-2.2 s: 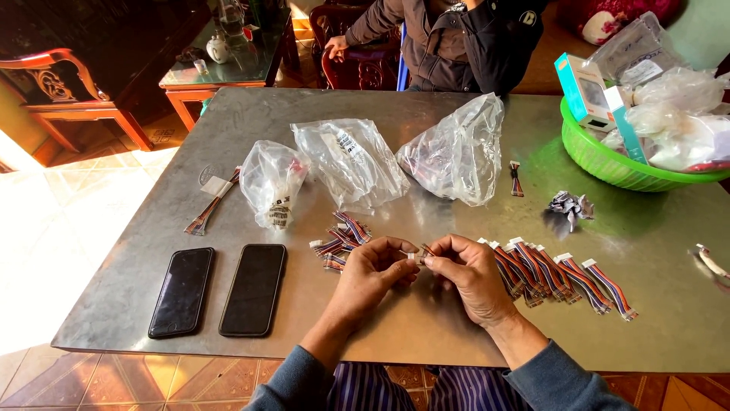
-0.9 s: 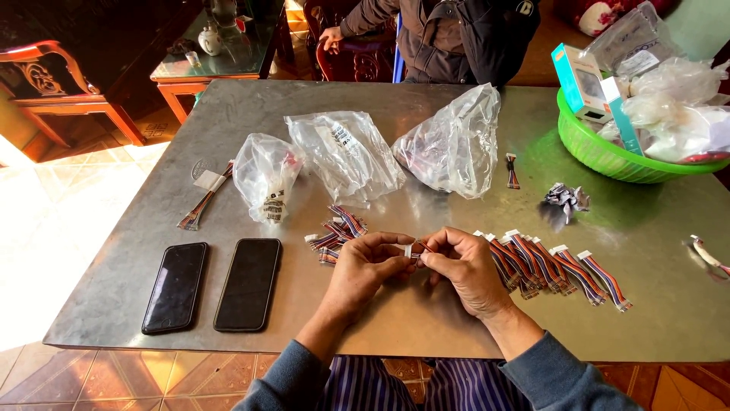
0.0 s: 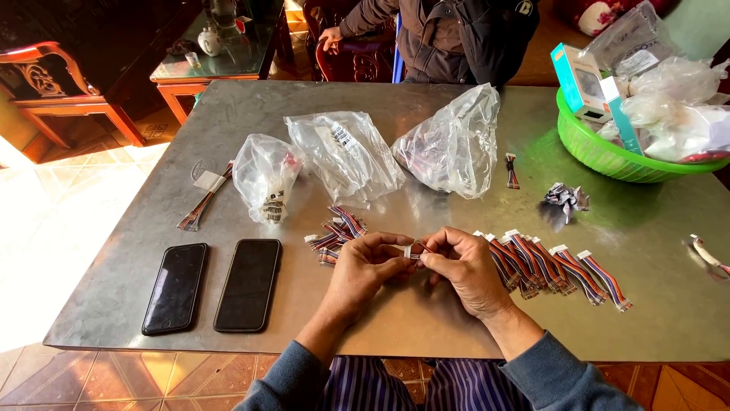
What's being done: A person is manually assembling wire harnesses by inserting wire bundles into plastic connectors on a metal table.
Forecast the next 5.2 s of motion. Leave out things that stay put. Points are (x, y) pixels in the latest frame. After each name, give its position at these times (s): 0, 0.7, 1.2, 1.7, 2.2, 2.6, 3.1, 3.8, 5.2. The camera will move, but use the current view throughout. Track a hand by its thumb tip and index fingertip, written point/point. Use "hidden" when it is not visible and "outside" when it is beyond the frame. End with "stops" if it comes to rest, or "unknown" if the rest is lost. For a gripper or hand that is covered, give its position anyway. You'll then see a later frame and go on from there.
left hand: (411, 263)/(413, 241) (410, 263)/(411, 239) (407, 261)/(409, 239) (407, 261)/(410, 238) (407, 259)/(409, 238) (407, 260)/(409, 238) (404, 260)/(408, 239) (406, 251)/(408, 241) (404, 245)/(407, 244)

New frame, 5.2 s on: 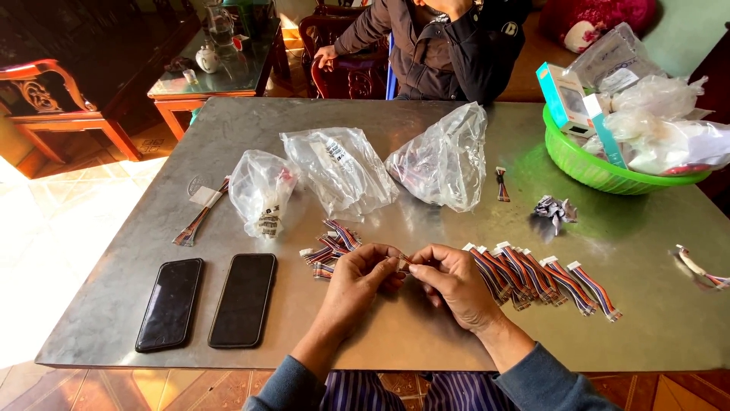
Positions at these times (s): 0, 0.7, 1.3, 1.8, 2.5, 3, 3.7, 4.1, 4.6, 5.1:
left hand: (397, 259)/(400, 257) (399, 258)/(401, 259) (406, 276)/(405, 257) stops

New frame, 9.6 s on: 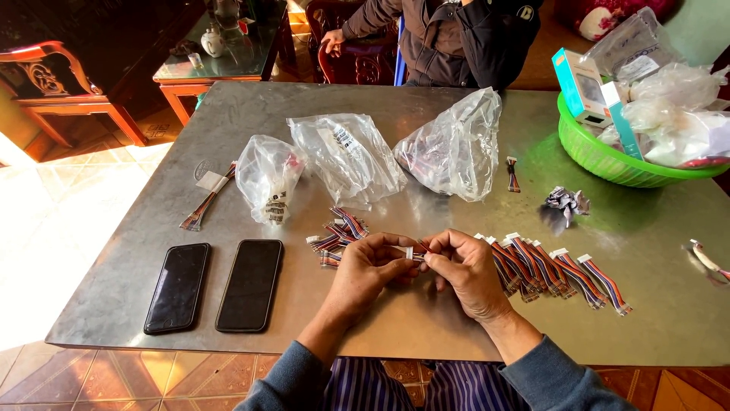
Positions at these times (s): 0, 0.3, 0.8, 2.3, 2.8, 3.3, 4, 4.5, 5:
right hand: (427, 258)/(430, 262) (427, 260)/(429, 263) (426, 259)/(427, 262) (420, 258)/(420, 261) (419, 259)/(420, 261) (418, 259)/(419, 261) (418, 259)/(418, 263) stops

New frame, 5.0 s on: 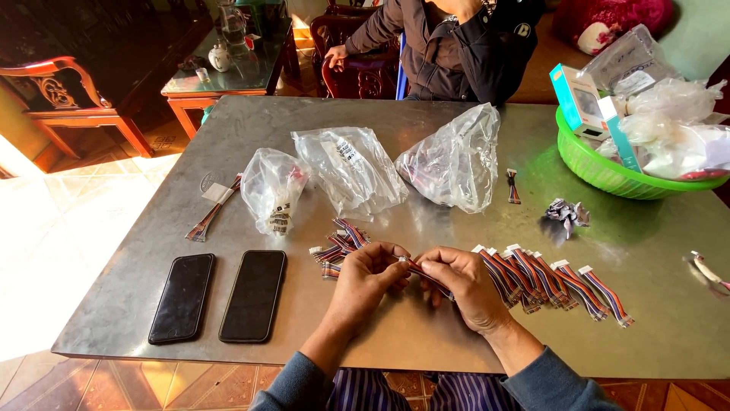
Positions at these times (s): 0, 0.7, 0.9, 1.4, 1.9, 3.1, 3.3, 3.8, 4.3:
right hand: (421, 264)/(414, 276) (418, 272)/(418, 272) (419, 273)/(419, 274) (420, 270)/(418, 272) (422, 272)/(422, 270) stops

